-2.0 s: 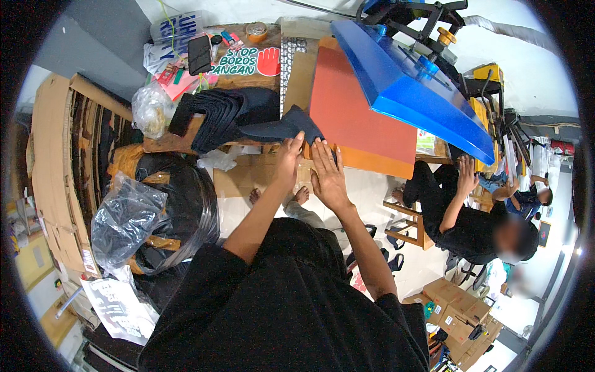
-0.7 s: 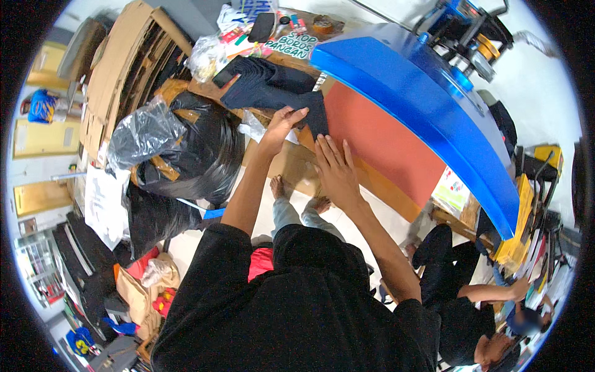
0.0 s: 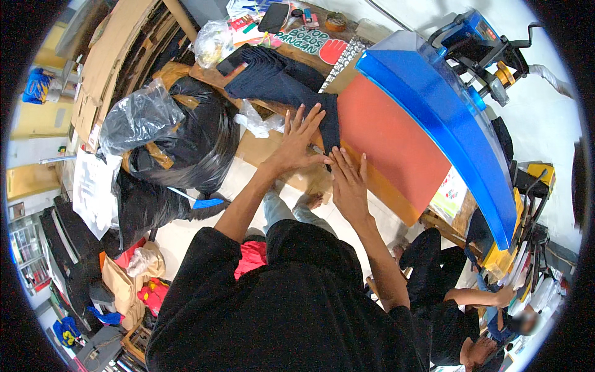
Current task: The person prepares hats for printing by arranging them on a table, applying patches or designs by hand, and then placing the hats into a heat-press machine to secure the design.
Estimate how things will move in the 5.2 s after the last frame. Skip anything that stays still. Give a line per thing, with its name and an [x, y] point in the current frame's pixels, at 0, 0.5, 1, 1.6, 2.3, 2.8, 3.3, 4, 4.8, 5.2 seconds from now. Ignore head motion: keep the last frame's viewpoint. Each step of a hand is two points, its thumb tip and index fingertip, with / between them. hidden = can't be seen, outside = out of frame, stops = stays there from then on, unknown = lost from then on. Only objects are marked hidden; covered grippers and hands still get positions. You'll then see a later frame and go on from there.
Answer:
left hand: [330, 163]/[323, 112] [329, 163]/[318, 105] [332, 160]/[311, 100] [324, 158]/[307, 98] [329, 162]/[310, 100] [335, 164]/[313, 102] [336, 166]/[332, 134] [322, 151]/[327, 131] [329, 147]/[327, 132] [329, 147]/[327, 132]
right hand: [333, 177]/[332, 157] [341, 170]/[334, 155] [346, 178]/[344, 164] [440, 199]/[445, 203] [450, 198]/[449, 199] [340, 141]/[341, 140] [340, 147]/[340, 148] [333, 142]/[334, 145] [335, 171]/[337, 154] [351, 180]/[349, 162]

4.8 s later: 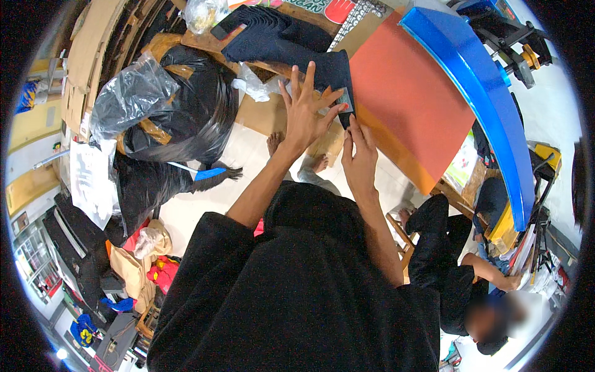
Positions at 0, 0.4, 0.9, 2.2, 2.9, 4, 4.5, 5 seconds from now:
right hand: [350, 135]/[352, 118] [368, 145]/[366, 126] [372, 95]/[344, 118] [363, 107]/[347, 119] [357, 71]/[349, 84] [367, 128]/[357, 111] [364, 121]/[350, 107] [366, 119]/[351, 106]

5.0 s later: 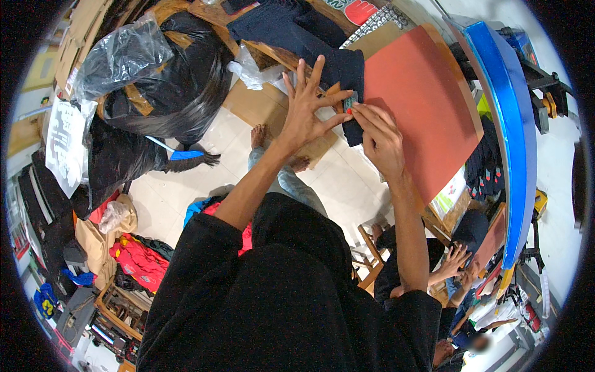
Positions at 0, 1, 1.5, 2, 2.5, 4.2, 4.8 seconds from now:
blue heat press lid with lever: [509, 121] [509, 121] [509, 121] [509, 121] [509, 121] [448, 119] [413, 105]
left hand: [348, 120]/[349, 96] [349, 118]/[346, 84] [349, 124]/[332, 68] [353, 135]/[332, 67] unknown
right hand: [369, 128]/[356, 110] [359, 114]/[354, 104] [358, 112]/[352, 100] [361, 112]/[356, 98] [374, 123]/[376, 105] unknown

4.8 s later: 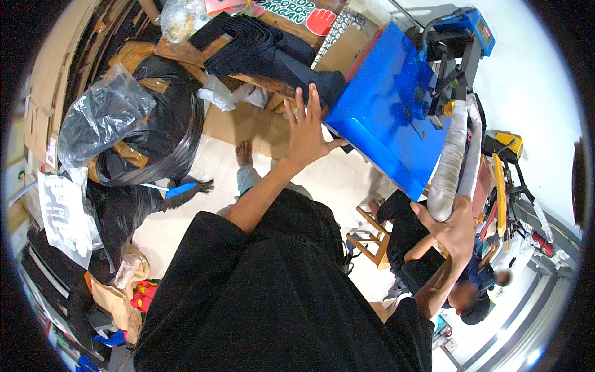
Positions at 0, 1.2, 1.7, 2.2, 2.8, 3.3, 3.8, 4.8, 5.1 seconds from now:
navy cap: [319, 84] [319, 83] [333, 70] hidden hidden hidden [311, 81] [319, 82] [320, 85]
blue heat press lid with lever: [390, 112] [389, 108] [391, 106] [399, 113] [405, 119] [413, 121] [397, 107] [463, 108] [461, 111]
left hand: [346, 144]/[312, 91] [343, 147]/[310, 95] [363, 143]/[349, 85] [453, 130]/[435, 111] [456, 128]/[437, 113] [476, 130]/[460, 119] [289, 94]/[300, 107] [325, 88]/[325, 100] [325, 99]/[327, 105]
right hand: [417, 207]/[431, 204] [386, 200]/[397, 197] [369, 187]/[385, 185] [363, 176]/[367, 169] [356, 180]/[360, 173] [373, 193]/[376, 186] [392, 199]/[412, 195] unknown

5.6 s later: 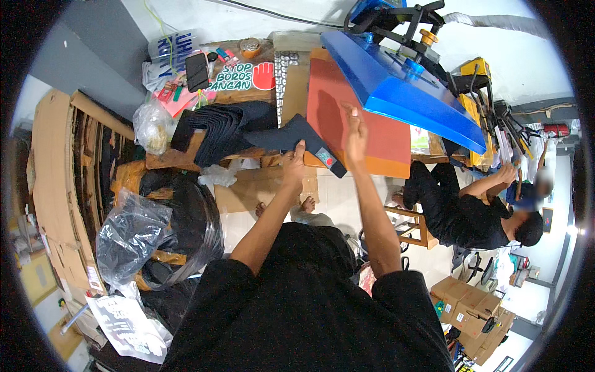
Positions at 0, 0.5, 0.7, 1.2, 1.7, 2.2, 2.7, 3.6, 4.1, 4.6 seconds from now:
blue heat press lid with lever: [407, 88] [407, 88] [407, 88] [407, 88] [407, 88] [407, 88] [407, 88] [407, 88] [407, 88] [380, 104]
right hand: [344, 115]/[345, 105] [329, 163]/[317, 146] [329, 158]/[317, 145] [327, 155]/[338, 130] [318, 159]/[348, 117] [335, 179]/[318, 160] [329, 161]/[314, 144] [340, 180]/[335, 168] [456, 174]/[472, 152] unknown

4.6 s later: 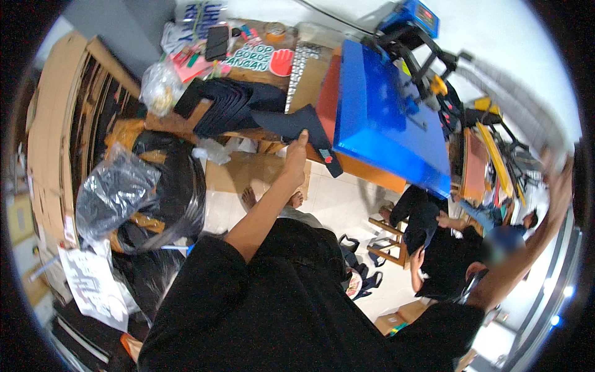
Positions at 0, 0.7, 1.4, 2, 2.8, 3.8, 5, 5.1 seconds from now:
navy cap: [299, 123] [298, 112] [298, 112] [298, 112] [283, 119] [419, 223] [442, 111] [442, 111]
blue heat press lid with lever: [393, 117] [365, 125] [363, 125] [369, 123] [407, 127] [417, 117] stops
left hand: [302, 131]/[307, 139] [454, 213]/[459, 164] [441, 137]/[427, 125] [452, 118]/[443, 114] [272, 120]/[276, 118] [421, 242]/[412, 239] [386, 220]/[374, 216] [384, 219]/[373, 214]

